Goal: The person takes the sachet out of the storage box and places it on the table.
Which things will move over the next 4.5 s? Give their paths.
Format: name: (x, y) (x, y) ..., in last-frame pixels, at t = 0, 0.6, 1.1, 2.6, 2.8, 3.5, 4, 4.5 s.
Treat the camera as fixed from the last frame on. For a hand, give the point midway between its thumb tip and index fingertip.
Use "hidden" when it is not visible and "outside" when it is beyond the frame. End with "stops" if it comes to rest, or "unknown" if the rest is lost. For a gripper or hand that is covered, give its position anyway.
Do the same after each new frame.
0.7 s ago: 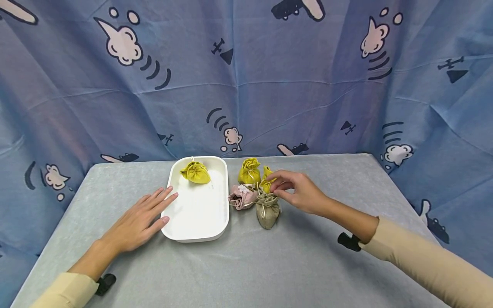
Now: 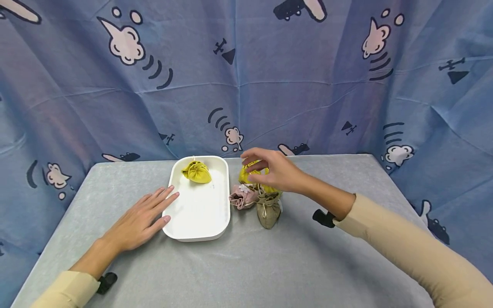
right hand: (252, 170) (235, 162) (221, 161) (201, 162) (201, 162) (201, 160) (204, 157) (207, 151)

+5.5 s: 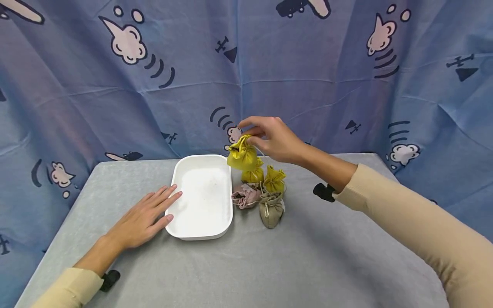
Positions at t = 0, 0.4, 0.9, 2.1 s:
yellow drawstring sachet: (243, 155) (269, 154) (295, 161) (302, 190)
right hand: (251, 135) (279, 133) (308, 139) (313, 172)

